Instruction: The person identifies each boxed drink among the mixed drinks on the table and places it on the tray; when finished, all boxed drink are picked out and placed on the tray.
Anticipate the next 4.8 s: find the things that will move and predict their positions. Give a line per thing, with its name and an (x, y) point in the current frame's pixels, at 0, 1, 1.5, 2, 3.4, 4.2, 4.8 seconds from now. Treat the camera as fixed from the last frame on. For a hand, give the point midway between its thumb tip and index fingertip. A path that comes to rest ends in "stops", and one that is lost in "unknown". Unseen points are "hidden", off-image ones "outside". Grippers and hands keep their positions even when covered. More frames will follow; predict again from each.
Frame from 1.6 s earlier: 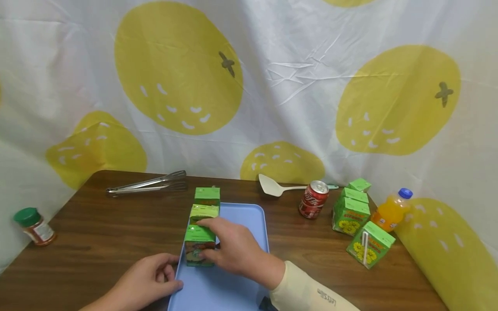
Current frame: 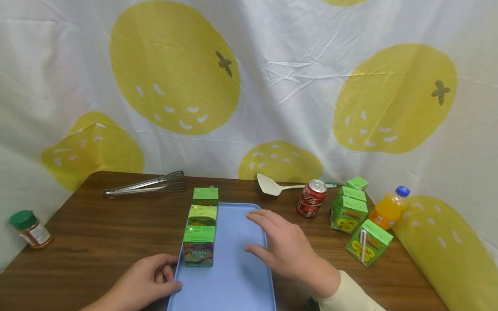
right hand: (249, 228) (319, 222) (341, 223) (353, 224) (359, 227) (360, 230) (353, 230)

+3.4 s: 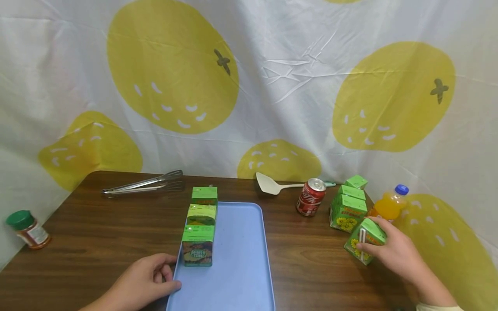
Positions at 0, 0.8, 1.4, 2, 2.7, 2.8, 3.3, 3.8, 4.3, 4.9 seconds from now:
green drink carton with yellow flowers: (366, 241) (367, 241) (360, 241) (336, 236) (298, 222) (293, 220) (272, 211) (258, 205) (251, 204) (247, 205)
right hand: (358, 225) (359, 228) (352, 229) (331, 222) (295, 211) (290, 209) (270, 202) (256, 198) (248, 199) (244, 199)

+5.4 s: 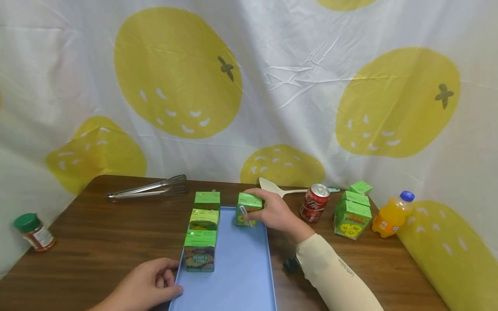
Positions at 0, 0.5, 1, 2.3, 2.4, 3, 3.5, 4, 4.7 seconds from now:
right hand: (245, 203) (246, 201) (246, 199) (275, 203) (278, 205) (308, 208) (329, 209) (343, 209) (346, 211)

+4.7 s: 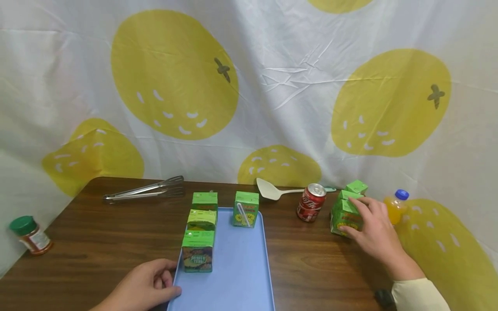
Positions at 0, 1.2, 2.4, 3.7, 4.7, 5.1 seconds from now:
green drink carton with yellow flowers: (349, 218) (348, 218) (351, 222) (339, 224) (303, 224) (284, 222)
right hand: (342, 211) (346, 210) (344, 217) (336, 214) (302, 214) (284, 213)

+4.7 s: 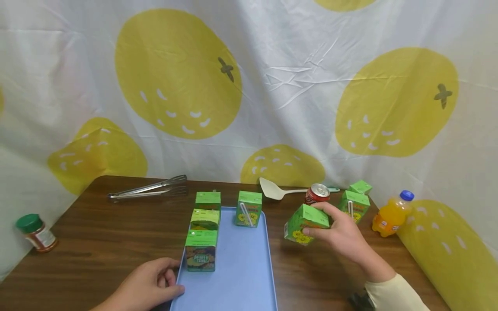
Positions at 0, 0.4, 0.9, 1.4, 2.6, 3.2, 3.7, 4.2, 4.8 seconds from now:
green drink carton with yellow flowers: (307, 225) (288, 222) (267, 221) (257, 224) (251, 229) stops
right hand: (305, 215) (287, 213) (268, 213) (255, 216) (251, 220) (252, 219) (252, 218) (255, 219) (272, 219)

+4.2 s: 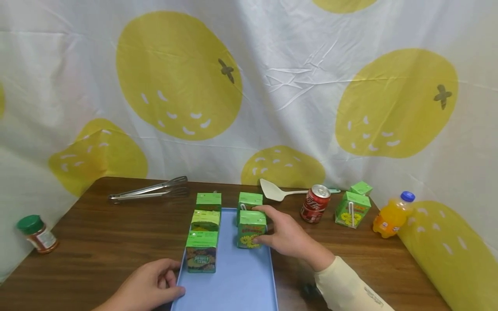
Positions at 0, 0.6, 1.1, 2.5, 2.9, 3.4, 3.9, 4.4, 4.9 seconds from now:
right hand: (255, 220) (273, 220) (292, 218) (331, 199) (338, 198) (341, 200) (341, 201) (343, 200) (346, 199)

